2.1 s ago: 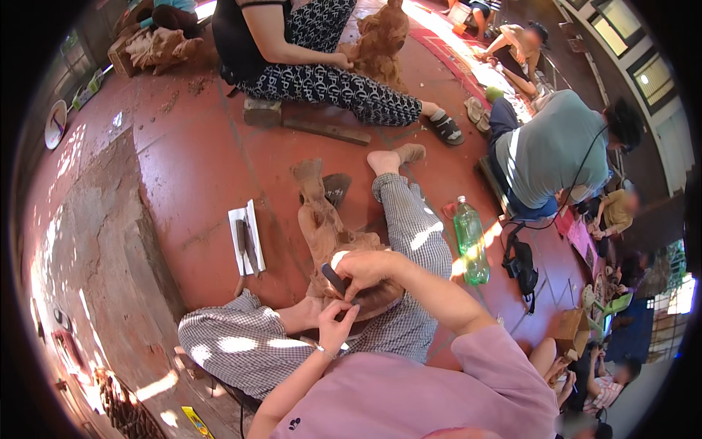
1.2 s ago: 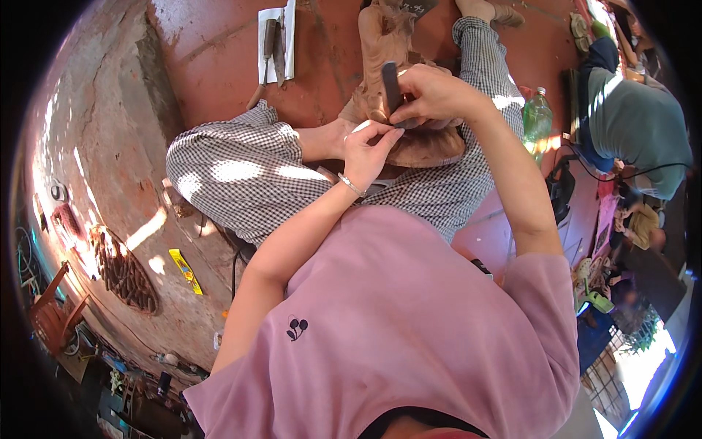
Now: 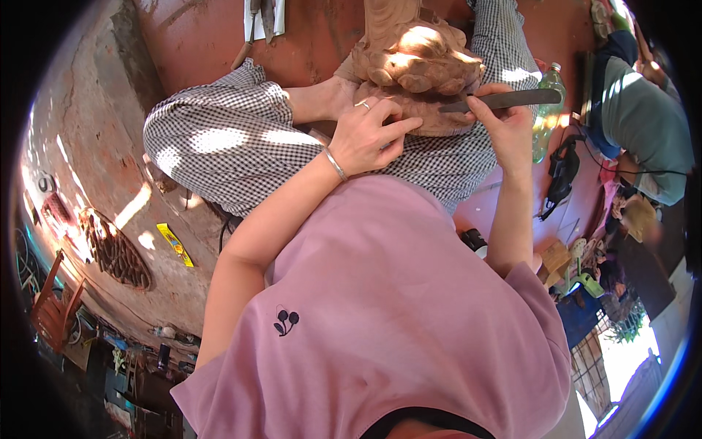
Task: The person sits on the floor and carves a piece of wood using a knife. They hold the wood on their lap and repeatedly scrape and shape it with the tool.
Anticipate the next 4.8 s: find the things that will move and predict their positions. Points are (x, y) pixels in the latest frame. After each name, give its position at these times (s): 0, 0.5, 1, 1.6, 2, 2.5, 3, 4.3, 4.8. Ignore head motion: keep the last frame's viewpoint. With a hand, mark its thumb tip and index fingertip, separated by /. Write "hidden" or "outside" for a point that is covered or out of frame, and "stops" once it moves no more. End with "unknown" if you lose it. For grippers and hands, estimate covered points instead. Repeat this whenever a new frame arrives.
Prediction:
flat metal carving knife: (505, 100) (496, 107) (488, 101) (486, 97) (490, 92) (490, 89) (494, 84) (511, 101) (499, 104)
left hand: (398, 134)/(418, 122) (402, 133)/(389, 92) (399, 129)/(388, 92) (398, 130)/(388, 92) (397, 129)/(387, 93) (395, 129)/(387, 92) (395, 129)/(386, 92) (388, 127)/(382, 93) (385, 127)/(381, 93)
right hand: (468, 101)/(474, 95) (444, 110)/(452, 104) (438, 113)/(443, 112) (437, 114)/(442, 113) (445, 109)/(446, 108) (440, 115)/(445, 107) (446, 106)/(449, 105) (463, 110)/(462, 107) (457, 119)/(457, 113)

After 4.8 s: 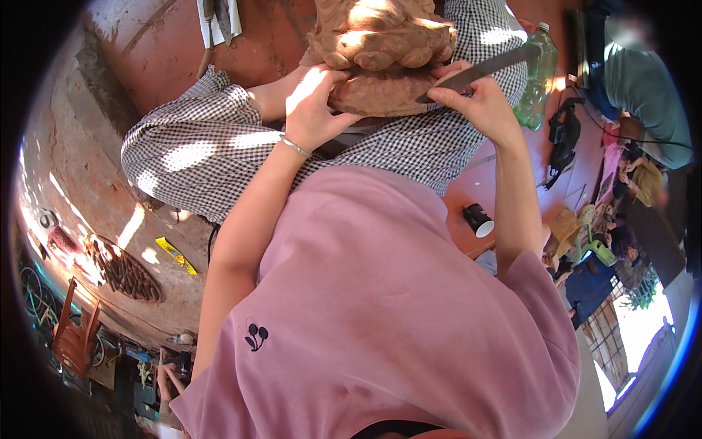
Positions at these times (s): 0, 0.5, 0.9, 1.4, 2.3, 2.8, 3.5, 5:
flat metal carving knife: (479, 70) (482, 54) (485, 62) (462, 76) (382, 53) (371, 43) (508, 72) (426, 45)
carved wooden statue: (381, 35) (380, 36) (380, 36) (373, 34) (363, 36) (360, 34) (372, 10) outside
left hand: (358, 111)/(347, 76) (358, 111)/(346, 76) (360, 111)/(347, 77) (360, 109)/(347, 75) (360, 110)/(346, 76) (357, 112)/(344, 79) (355, 103)/(339, 70) (357, 68)/(322, 23)
right hand: (433, 92)/(434, 85) (433, 76)/(433, 74) (433, 74)/(432, 72) (435, 97)/(423, 85) (403, 85)/(365, 73) (388, 73)/(374, 67) (485, 43)/(480, 46) (419, 30)/(427, 34)

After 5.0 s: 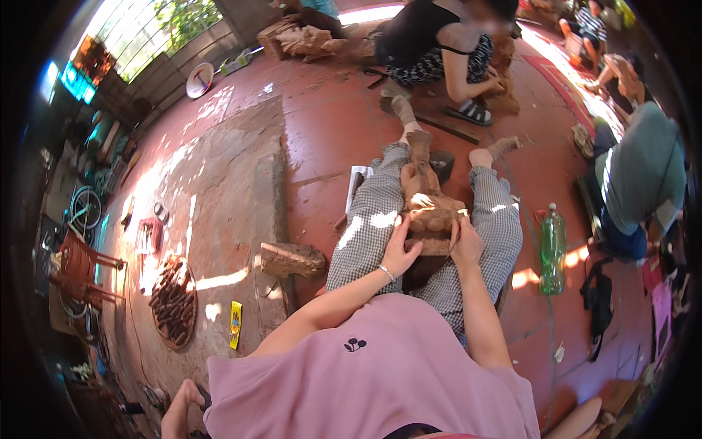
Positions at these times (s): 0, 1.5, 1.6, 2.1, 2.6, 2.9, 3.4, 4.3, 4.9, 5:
flat metal carving knife: (460, 233) (468, 232) (470, 232) (476, 240) (455, 270) (445, 261) (408, 265) (435, 259) (454, 255) (464, 254)
carved wooden statue: (428, 200) (423, 200) (423, 200) (423, 204) (411, 202) (410, 201) (395, 182) (395, 182) (419, 199) (418, 200)
left hand: (420, 245)/(407, 216) (418, 264)/(422, 218) (419, 267)/(425, 220) (409, 261)/(411, 216) (415, 266)/(421, 253) (415, 264)/(421, 244) (423, 258)/(422, 243) (430, 241)/(427, 261) (417, 270)/(419, 267) (421, 266)/(422, 266)
right hand: (455, 222)/(460, 226) (457, 213)/(464, 217) (459, 213)/(465, 217) (467, 213)/(466, 213) (437, 254)/(441, 250) (429, 243)/(435, 238) (417, 248)/(418, 240) (427, 245)/(427, 234) (437, 245)/(439, 241) (442, 243)/(445, 241)

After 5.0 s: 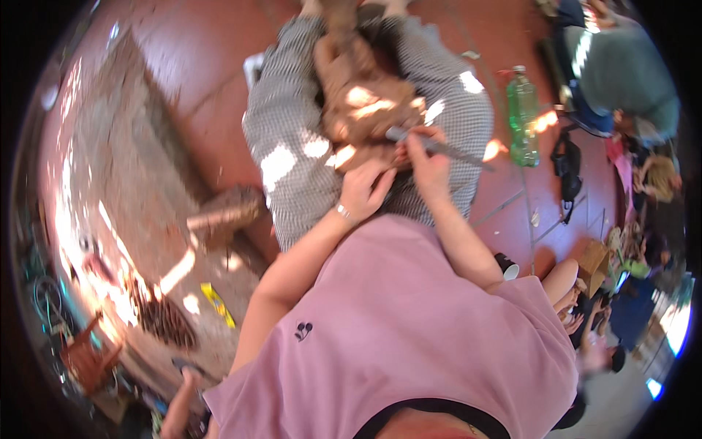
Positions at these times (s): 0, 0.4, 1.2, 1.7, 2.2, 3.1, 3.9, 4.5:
flat metal carving knife: (439, 148) (429, 162) (426, 161) (379, 190) (368, 192) (419, 65) hidden hidden
left hand: (387, 173)/(388, 172) (387, 168)/(388, 144) (416, 181)/(410, 144) (381, 181)/(386, 169) (371, 185)/(379, 168) (298, 73)/(282, 69) (290, 71)/(279, 72) (302, 87)/(274, 74)
right hand: (407, 138)/(409, 133) (393, 142)/(402, 135) (391, 133)/(396, 128) (391, 147)/(385, 131) (384, 153)/(378, 133) (391, 43)/(388, 42) (387, 10)/(390, 10) (388, 14)/(392, 13)

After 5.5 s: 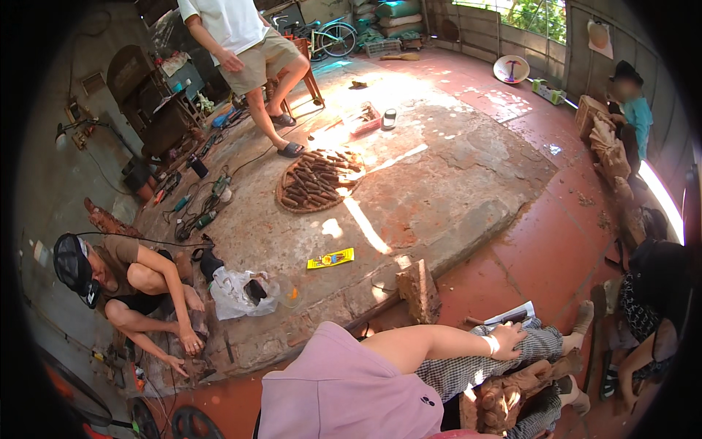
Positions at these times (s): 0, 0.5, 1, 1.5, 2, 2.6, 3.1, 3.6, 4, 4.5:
flat metal carving knife: hidden hidden outside (458, 417) (449, 408) (447, 405) (456, 412) (448, 407) stops
left hand: (517, 352)/(522, 335) (518, 350)/(523, 334) (515, 353)/(525, 338) (468, 427)/(481, 423) (458, 416)/(467, 419) (457, 412)/(466, 416) (463, 414)/(473, 419) (456, 412)/(465, 416) stops
right hand: (560, 407)/(561, 410) (555, 418)/(557, 422) (539, 432)/(544, 431) (476, 416)/(499, 412) (466, 416)/(482, 413) (468, 416)/(481, 411) (474, 418)/(487, 413) (468, 418)/(479, 413) stops

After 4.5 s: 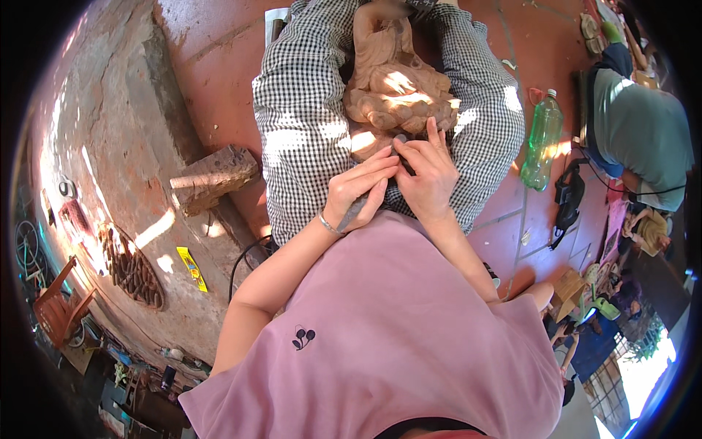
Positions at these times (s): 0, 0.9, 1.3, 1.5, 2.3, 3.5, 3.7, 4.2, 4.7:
flat metal carving knife: (370, 187) (386, 194) (392, 190) (390, 190) (372, 174) (363, 175) (365, 179) (434, 176) (448, 189)
left hand: (383, 178)/(397, 165) (398, 182)/(411, 168) (403, 177)/(415, 160) (402, 177)/(415, 161) (377, 173)/(391, 159) (375, 170)/(387, 156) (387, 176)/(394, 157) (433, 188)/(458, 157) (459, 203)/(485, 186)
right hand: (403, 156)/(399, 139) (411, 158)/(410, 138) (410, 156)/(412, 131) (411, 157)/(411, 131) (396, 153)/(397, 132) (389, 156)/(389, 133) (389, 157)/(391, 138) (404, 137)/(415, 128) (408, 144)/(422, 131)

